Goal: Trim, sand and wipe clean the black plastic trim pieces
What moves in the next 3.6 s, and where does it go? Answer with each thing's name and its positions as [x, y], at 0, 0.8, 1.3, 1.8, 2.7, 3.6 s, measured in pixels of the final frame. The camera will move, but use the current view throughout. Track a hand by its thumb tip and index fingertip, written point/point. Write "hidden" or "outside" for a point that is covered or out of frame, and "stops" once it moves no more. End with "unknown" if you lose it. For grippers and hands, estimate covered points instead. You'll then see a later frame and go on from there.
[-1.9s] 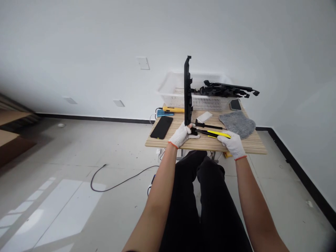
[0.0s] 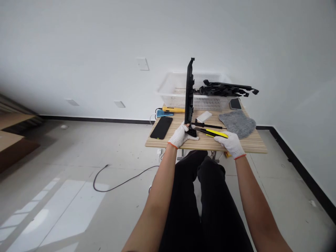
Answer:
left hand: [191, 126]/[190, 123] [193, 129]/[190, 123] [192, 122]/[191, 122] [192, 122]/[191, 122] [194, 123]/[192, 122] [190, 119]/[194, 122]

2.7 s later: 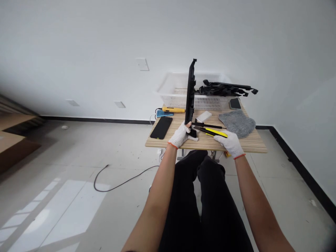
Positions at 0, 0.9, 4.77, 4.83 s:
yellow utility knife: [214, 132] [208, 129] [230, 124] [230, 124]
white and gray sanding sponge: [204, 116] [204, 116] [200, 130] [203, 128]
right hand: [213, 138]/[215, 137] [209, 133]/[211, 133] [204, 127]/[207, 125] [204, 127]/[206, 124]

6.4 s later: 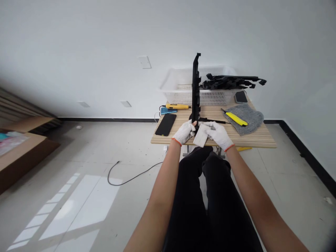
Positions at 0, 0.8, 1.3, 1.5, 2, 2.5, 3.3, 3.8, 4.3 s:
white and gray sanding sponge: [202, 135] [212, 116] [203, 128] [204, 131] [202, 133] [203, 130] [204, 129] [203, 125] [209, 131]
right hand: [207, 128]/[206, 123] [214, 122]/[215, 121] [208, 125]/[208, 121] [207, 126]/[206, 119] [206, 127]/[205, 120] [208, 124]/[209, 120] [209, 124]/[212, 118] [207, 127]/[210, 118] [212, 128]/[216, 129]

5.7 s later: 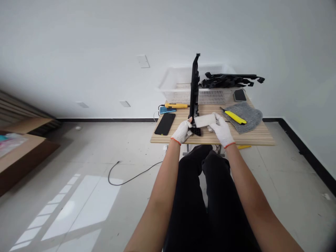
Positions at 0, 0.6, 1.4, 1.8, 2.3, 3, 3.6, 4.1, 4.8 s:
long black plastic trim piece: [194, 94] [194, 96] [194, 103] [195, 103] [196, 107] [191, 106] [193, 107] stops
white and gray sanding sponge: [205, 120] [207, 119] [204, 130] [201, 133] [204, 135] [200, 134] [197, 133] [197, 137] [202, 130]
left hand: [194, 118]/[194, 120] [197, 117]/[198, 115] [199, 121]/[199, 117] [199, 121]/[199, 117] [199, 121]/[198, 112] [192, 117]/[193, 113] [193, 117]/[193, 112] [198, 122]/[198, 118] [198, 125]/[195, 110]
right hand: [209, 123]/[211, 113] [212, 120]/[214, 113] [208, 128]/[205, 123] [205, 128]/[203, 120] [206, 129]/[202, 122] unknown

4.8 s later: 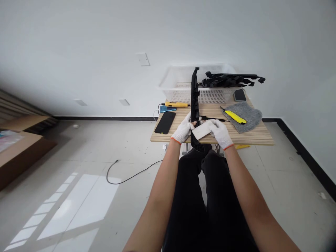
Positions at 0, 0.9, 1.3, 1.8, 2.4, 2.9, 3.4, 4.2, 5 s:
white and gray sanding sponge: [202, 130] [199, 134] [203, 131] [203, 130] [205, 125] [208, 127] [203, 131] [209, 128] [204, 121]
right hand: [207, 125]/[205, 124] [205, 128]/[205, 126] [206, 127]/[206, 126] [206, 128]/[206, 126] [210, 125]/[209, 118] [209, 126]/[213, 128] [205, 127]/[206, 128] [213, 121]/[214, 123] [202, 129]/[205, 129]

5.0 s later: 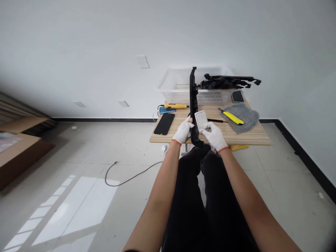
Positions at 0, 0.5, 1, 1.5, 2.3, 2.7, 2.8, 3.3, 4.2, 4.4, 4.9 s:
long black plastic trim piece: [193, 106] [196, 105] [199, 105] [196, 105] [196, 104] [197, 103] [198, 102] [198, 101] stops
white and gray sanding sponge: [202, 122] [204, 117] [198, 104] [192, 115] [195, 115] [196, 109] [195, 109] [193, 115] [195, 113] [195, 113] [185, 112]
left hand: [196, 124]/[196, 114] [197, 133]/[199, 121] [199, 133]/[200, 125] [195, 121]/[195, 126] [197, 122]/[190, 109] [195, 108]/[193, 111] [193, 108]/[190, 114] [192, 114]/[188, 118] unknown
right hand: [200, 130]/[203, 130] [209, 123]/[208, 115] [203, 104]/[196, 98] [198, 108]/[192, 99] [196, 125]/[195, 117] [195, 124]/[194, 119] [195, 123]/[194, 119] [190, 132]/[196, 117] [191, 128]/[194, 120] stops

